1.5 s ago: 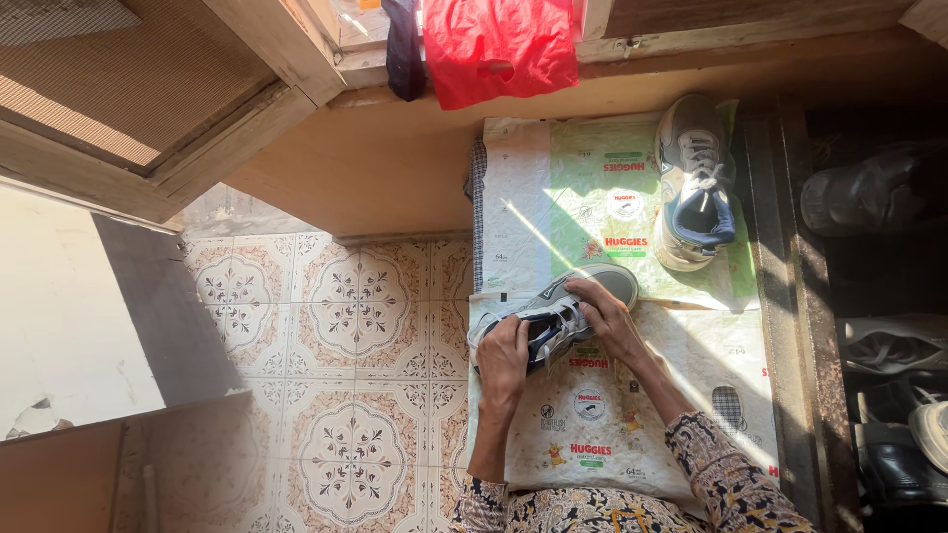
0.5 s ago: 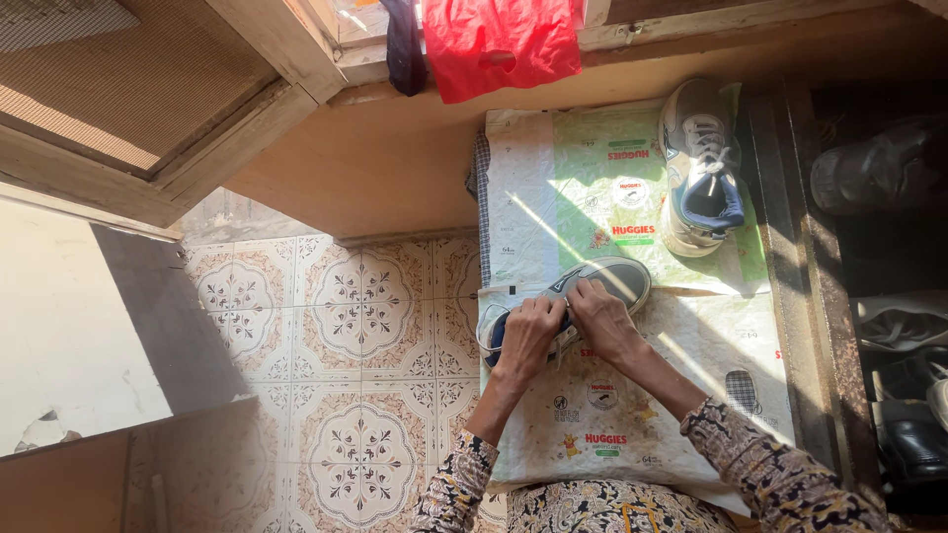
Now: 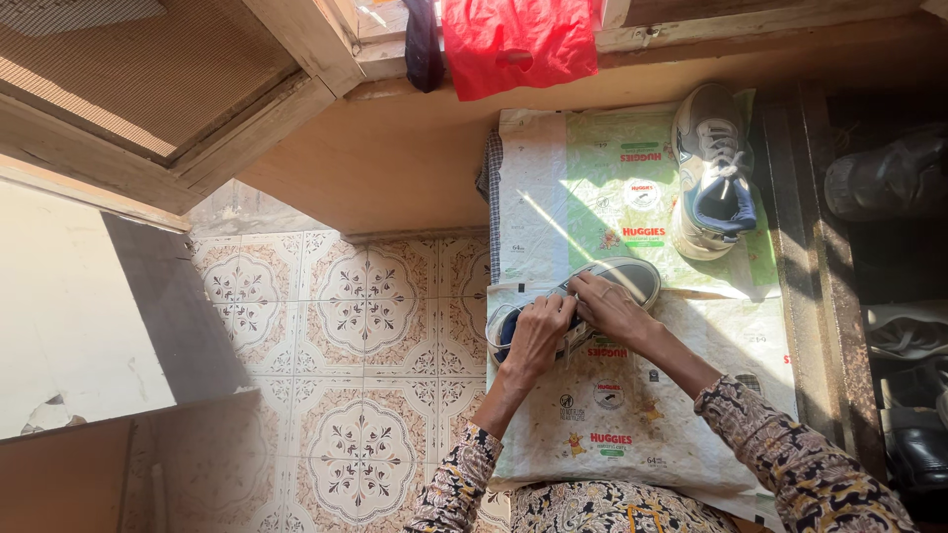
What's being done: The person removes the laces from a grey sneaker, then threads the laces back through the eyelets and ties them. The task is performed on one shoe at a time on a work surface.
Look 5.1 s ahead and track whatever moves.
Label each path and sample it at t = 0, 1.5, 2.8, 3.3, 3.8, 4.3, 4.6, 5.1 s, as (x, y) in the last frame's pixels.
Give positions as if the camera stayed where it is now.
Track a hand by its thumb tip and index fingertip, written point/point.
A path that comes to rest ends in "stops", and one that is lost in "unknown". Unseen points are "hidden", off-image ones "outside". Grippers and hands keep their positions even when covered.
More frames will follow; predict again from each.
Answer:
white shoelace: (573, 305) (434, 347) (538, 311) (531, 322) (499, 320) (511, 281) (520, 276) (456, 229)
left hand: (553, 322)/(565, 304) (272, 384)/(319, 391) (539, 320)/(532, 285) (512, 310)/(516, 296) (489, 284)/(505, 278) (445, 264)/(452, 241) (552, 286)/(558, 251) (327, 175)/(301, 157)
right hand: (577, 306)/(578, 296) (606, 290)/(594, 263) (559, 323)/(556, 298) (549, 340)/(539, 327) (547, 323)/(558, 273) (606, 305)/(591, 302) (572, 281)/(551, 269) (590, 329)/(582, 318)

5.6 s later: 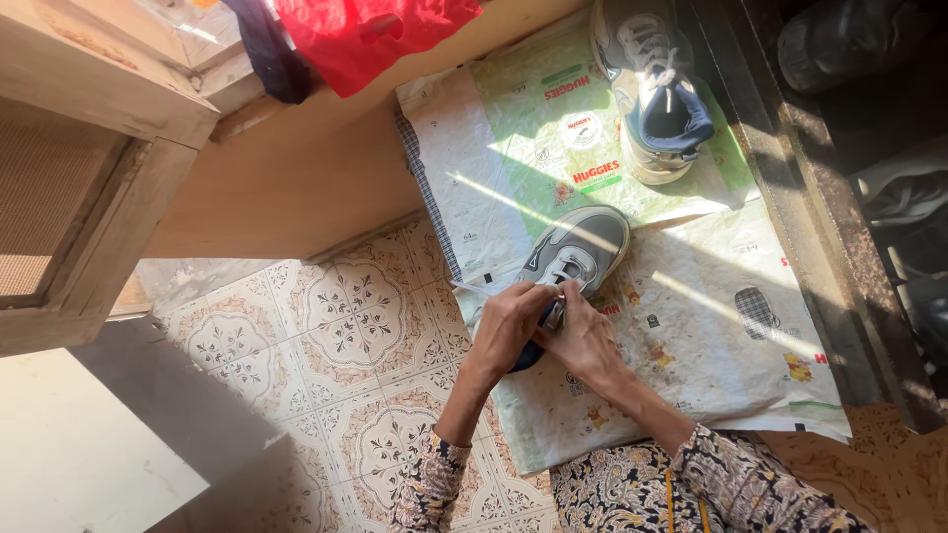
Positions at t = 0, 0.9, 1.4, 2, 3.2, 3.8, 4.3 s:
grey sneaker with navy lining: (563, 278) (556, 273) (556, 271) (549, 285) (550, 302) (545, 311) (545, 316)
white shoelace: (560, 283) (560, 284) (559, 278) (594, 304) (656, 258) (615, 251) (557, 320)
left hand: (542, 303)/(549, 292) (562, 320)/(565, 312) (564, 308)/(561, 298) (555, 343)/(539, 332) (525, 333)/(523, 329) (510, 314)/(511, 316) (522, 312)/(524, 315)
right hand: (536, 323)/(561, 293) (572, 331)/(578, 297) (579, 321)/(577, 298) (761, 249)/(754, 248) (805, 212)/(799, 209) (543, 295)/(534, 289) (538, 294)/(536, 279)

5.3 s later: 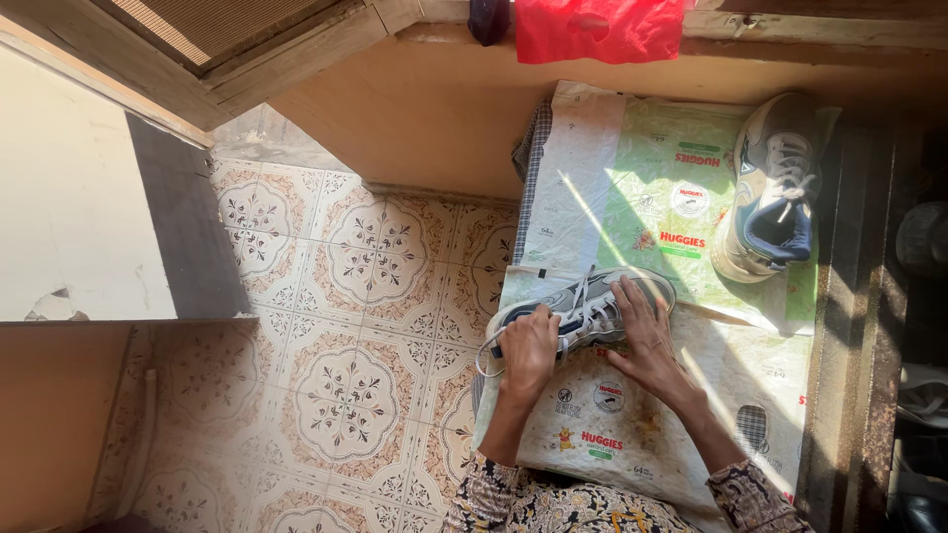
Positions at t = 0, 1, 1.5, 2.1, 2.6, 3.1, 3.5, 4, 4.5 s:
grey sneaker with navy lining: (582, 312) (584, 311) (591, 311) (592, 312) (588, 309) (583, 319) (582, 325) (577, 323) (593, 329)
white shoelace: (578, 315) (547, 318) (569, 325) (577, 316) (555, 310) (547, 309) (546, 307) (543, 308) (597, 292)
left hand: (558, 311)/(549, 319) (468, 364)/(485, 372) (513, 316)/(505, 291) (553, 329)/(550, 329) (555, 328)/(551, 324) (554, 316)/(551, 318) (555, 318)/(546, 322) (549, 316)/(540, 310) (520, 329)/(502, 300)
right hand: (604, 355)/(614, 280) (603, 341)/(608, 277) (577, 343)/(588, 316) (573, 355)/(589, 316) (572, 319)/(563, 304) (569, 318)/(555, 297) (564, 308)/(558, 304) (557, 307)/(553, 303) (680, 195)/(677, 188)

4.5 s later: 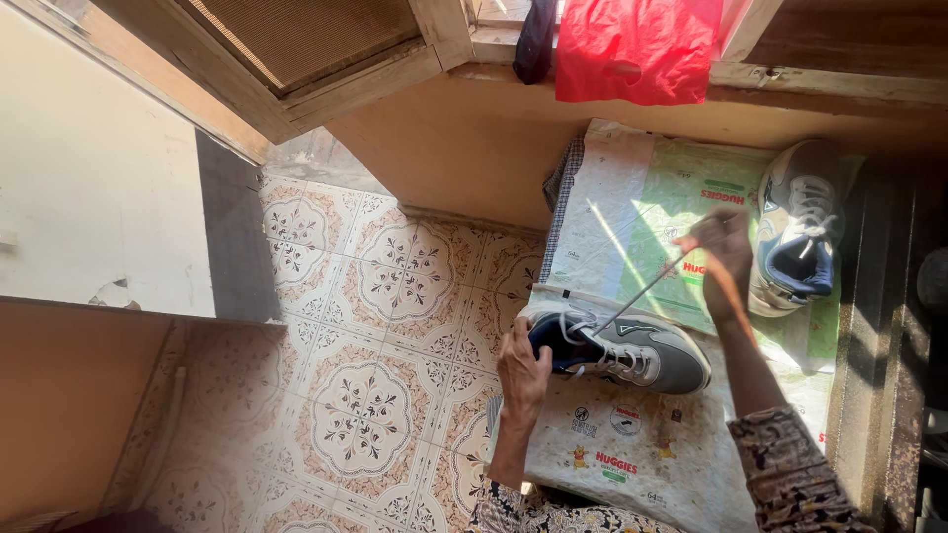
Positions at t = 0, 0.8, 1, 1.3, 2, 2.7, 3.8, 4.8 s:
grey sneaker with navy lining: (615, 349) (613, 345) (641, 338) (653, 358) (667, 355) (654, 360) (666, 363) (670, 360)
white shoelace: (622, 311) (628, 334) (643, 303) (657, 265) (682, 340) (670, 340) (675, 340) (687, 342)
left hand: (542, 344)/(526, 314) (559, 371)/(538, 341) (593, 393)/(565, 359) (625, 359)/(606, 341) (649, 343)/(651, 345) (653, 338)/(660, 326) (662, 348)/(666, 343) (670, 361)/(686, 336)
right hand: (708, 221)/(705, 214) (636, 278)/(641, 292) (700, 188)/(694, 200) (663, 290)/(669, 266) (681, 376)/(686, 403) (684, 370)/(697, 355) (676, 358)/(681, 349) (681, 366)/(706, 334)

